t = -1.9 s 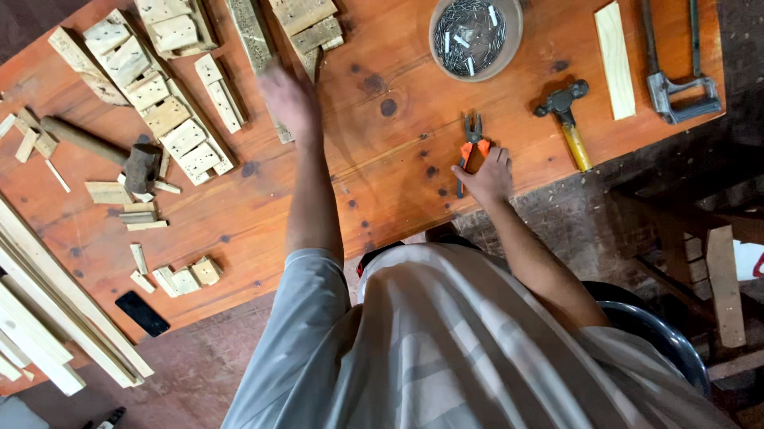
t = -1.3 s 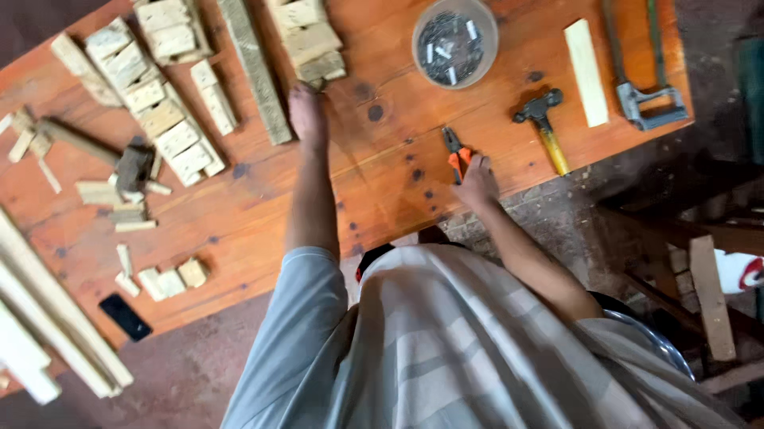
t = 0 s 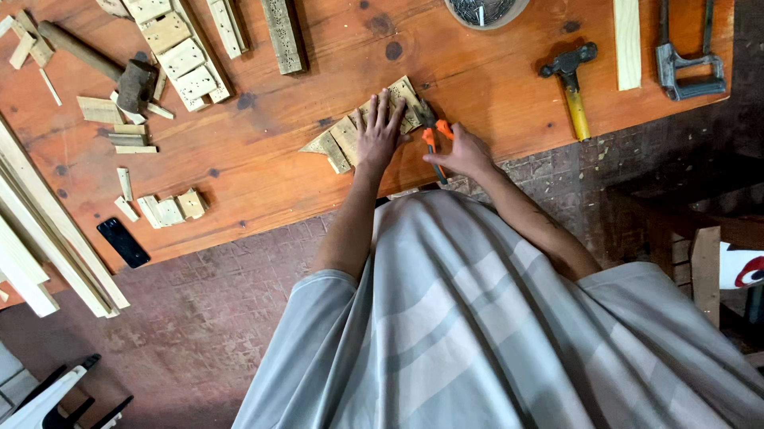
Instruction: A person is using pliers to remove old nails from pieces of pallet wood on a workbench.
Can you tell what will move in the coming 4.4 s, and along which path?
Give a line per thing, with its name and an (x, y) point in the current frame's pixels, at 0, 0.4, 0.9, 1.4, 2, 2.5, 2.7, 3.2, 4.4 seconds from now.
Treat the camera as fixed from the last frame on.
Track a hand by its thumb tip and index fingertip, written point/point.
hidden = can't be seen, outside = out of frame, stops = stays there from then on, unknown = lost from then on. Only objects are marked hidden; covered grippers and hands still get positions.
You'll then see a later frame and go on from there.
orange-handled pliers: (432, 127) (428, 131) (431, 127) (432, 126) (428, 146) (428, 156) (448, 144) outside (525, 122)
small narrow wood block: (406, 110) (406, 110) (406, 110) (406, 110) (395, 114) (397, 104) (374, 101) (372, 113) hidden
left hand: (411, 138)/(403, 99) (412, 126)/(404, 98) (412, 128)/(406, 97) (409, 132)/(407, 101) (379, 101)/(396, 96) (420, 102)/(424, 124) (393, 97)/(396, 117) (376, 117)/(371, 121) (478, 0)/outside
right hand: (427, 157)/(451, 134) (424, 162)/(446, 132) (437, 152)/(453, 128) (444, 155)/(452, 129) (436, 176)/(443, 146) (429, 188)/(439, 163) (440, 175)/(457, 153) (502, 17)/(499, 13) (513, 140)/(519, 136)

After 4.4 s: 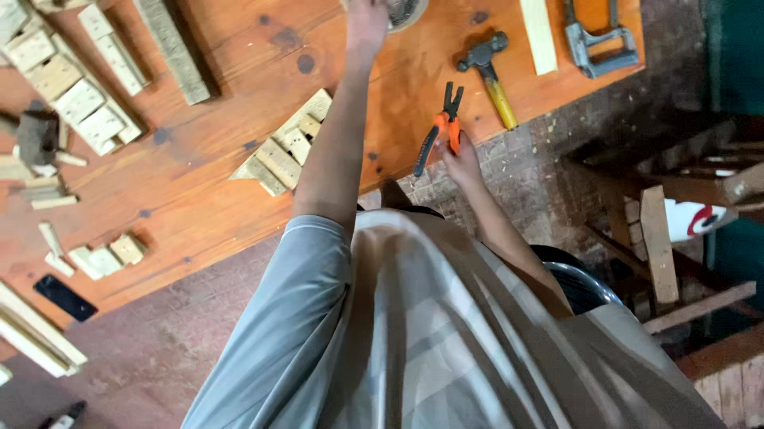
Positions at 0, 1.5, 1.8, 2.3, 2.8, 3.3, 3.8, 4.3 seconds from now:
orange-handled pliers: (448, 119) (422, 106) (396, 118) (343, 148) (346, 145) (346, 143) (334, 162) (343, 125)
small tan wood block: (310, 125) (310, 125) (310, 125) (310, 125) (310, 125) (310, 133) (297, 153) (289, 140)
left hand: outside (99, 279)/(92, 272) (101, 253)/(85, 255) (318, 157)/(300, 128) (320, 153)/(309, 128) (315, 149)/(304, 123) (267, 136)/(322, 126) (280, 135)/(303, 139)
right hand: (439, 140)/(446, 134) (382, 137)/(431, 121) (362, 153)/(397, 134) (331, 186)/(361, 156) (351, 176)/(363, 147) (348, 179)/(359, 152) (336, 204)/(345, 176) (325, 172)/(341, 148)

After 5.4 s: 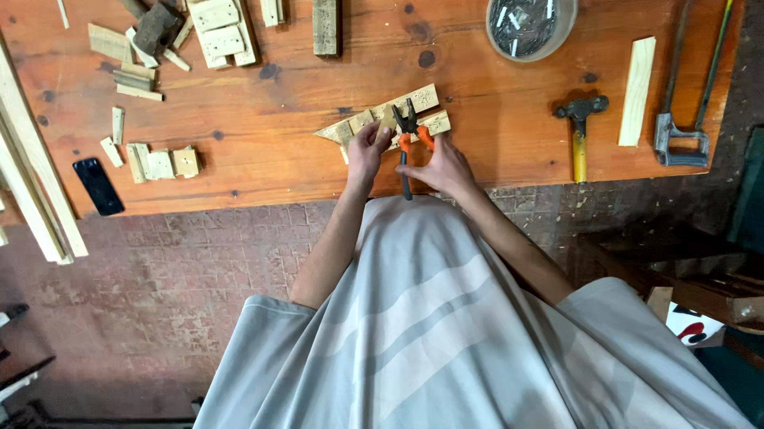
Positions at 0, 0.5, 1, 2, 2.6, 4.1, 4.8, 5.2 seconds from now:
orange-handled pliers: (411, 133) (404, 135) (413, 139) (507, 115) stops
yellow-handled ball-peen hammer: (579, 131) (579, 131) (579, 131) (579, 131) (574, 133) (476, 109) (573, 117) (573, 118)
small tan wood block: (387, 120) (384, 123) (389, 129) (415, 123) (440, 101) hidden (441, 79) (425, 109)
left hand: (387, 126)/(386, 121) (385, 129)/(385, 121) (389, 137)/(391, 128) (412, 137)/(418, 133) (425, 103)/(422, 99) (425, 60)/(415, 65) (424, 80)/(425, 78) (413, 116)/(411, 115)
right hand: (397, 168)/(431, 149) (396, 170)/(426, 146) (416, 166)/(430, 146) (550, 127)/(574, 131) (552, 148)/(562, 155) (467, 121)/(472, 130) (560, 137)/(577, 138) (504, 108)/(511, 103)

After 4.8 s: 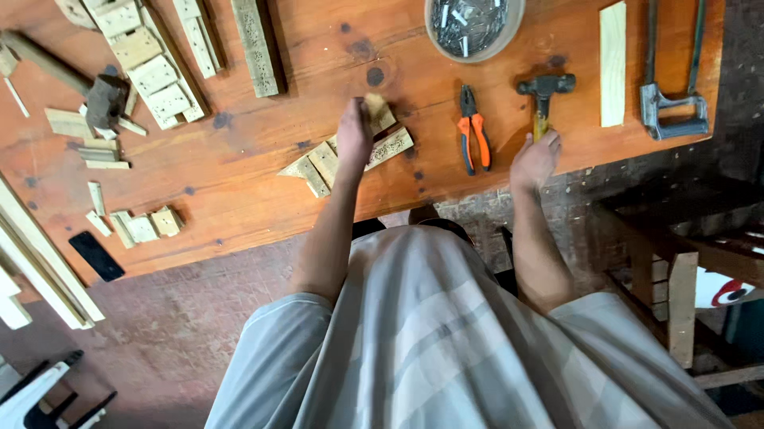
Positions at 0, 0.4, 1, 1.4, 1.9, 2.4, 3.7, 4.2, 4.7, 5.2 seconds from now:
orange-handled pliers: (470, 119) (470, 119) (470, 119) (470, 119) (470, 119) (470, 119) (466, 115) (386, 158) (373, 166) (376, 164)
small tan wood block: (377, 113) (366, 151) (307, 189) (276, 205) (148, 230) (111, 235) stops
left hand: (368, 109)/(369, 105) (362, 150)/(362, 147) (313, 188)/(314, 184) (290, 202)/(292, 199) (174, 230)/(175, 230) (135, 239)/(141, 244) (344, 183)/(325, 153) (350, 166)/(339, 139) stops
right hand: (531, 133)/(548, 133) (460, 119)/(467, 111) (397, 116)/(400, 116) (434, 77)/(436, 73) (431, 102)/(428, 88) (456, 181)/(458, 175) (445, 157)/(480, 131) (389, 176)/(404, 161) (377, 185)/(393, 170) (378, 196)/(398, 168)

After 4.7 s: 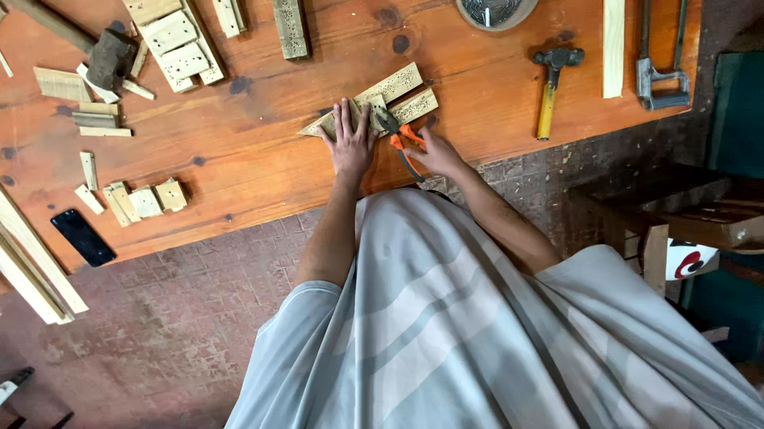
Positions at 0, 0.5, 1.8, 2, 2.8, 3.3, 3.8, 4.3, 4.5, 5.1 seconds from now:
orange-handled pliers: (398, 133) (399, 132) (493, 13) (421, 93) (384, 123) (383, 124) (385, 123) (387, 121) (387, 126) (410, 123)
small pale wood block with nail holes: (376, 112) (376, 112) (376, 112) (376, 112) (376, 112) (376, 112) (376, 112) (376, 112) (376, 112) (394, 112)
left hand: (378, 130)/(368, 104) (378, 129)/(369, 106) (377, 128)/(345, 99) (378, 131)/(337, 102) (375, 134)/(337, 103) (376, 135)/(338, 103) (376, 132)/(338, 100) stops
right hand: (405, 150)/(417, 138) (402, 163)/(421, 136) (473, 45)/(489, 38) (411, 121)/(427, 103) (392, 149)/(407, 131) (384, 158)/(401, 146) (410, 149)/(408, 125) (400, 161)/(406, 134) (415, 147)/(411, 125) (411, 162)/(424, 126)

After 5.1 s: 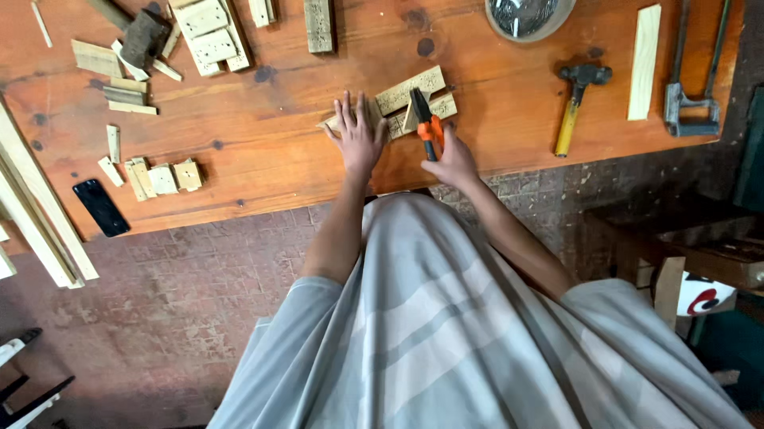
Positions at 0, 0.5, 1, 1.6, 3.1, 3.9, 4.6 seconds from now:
orange-handled pliers: (427, 124) (417, 134) (413, 127) (546, 19) (443, 134) (424, 136) (370, 134)
small pale wood block with nail holes: (413, 112) (401, 120) (395, 111) (328, 177) (188, 150) (163, 145) (163, 145)
left hand: (388, 119)/(363, 92) (398, 98)/(399, 96) (373, 89)/(405, 97) (293, 163)/(329, 155) (177, 159)/(175, 156) (144, 139)/(133, 135) (359, 140)/(345, 112)
right hand: (425, 164)/(442, 129) (420, 181)/(424, 158) (419, 179)/(424, 153) (541, 39)/(533, 45) (436, 161)/(436, 160) (411, 163)/(426, 155) (353, 157)/(397, 142)

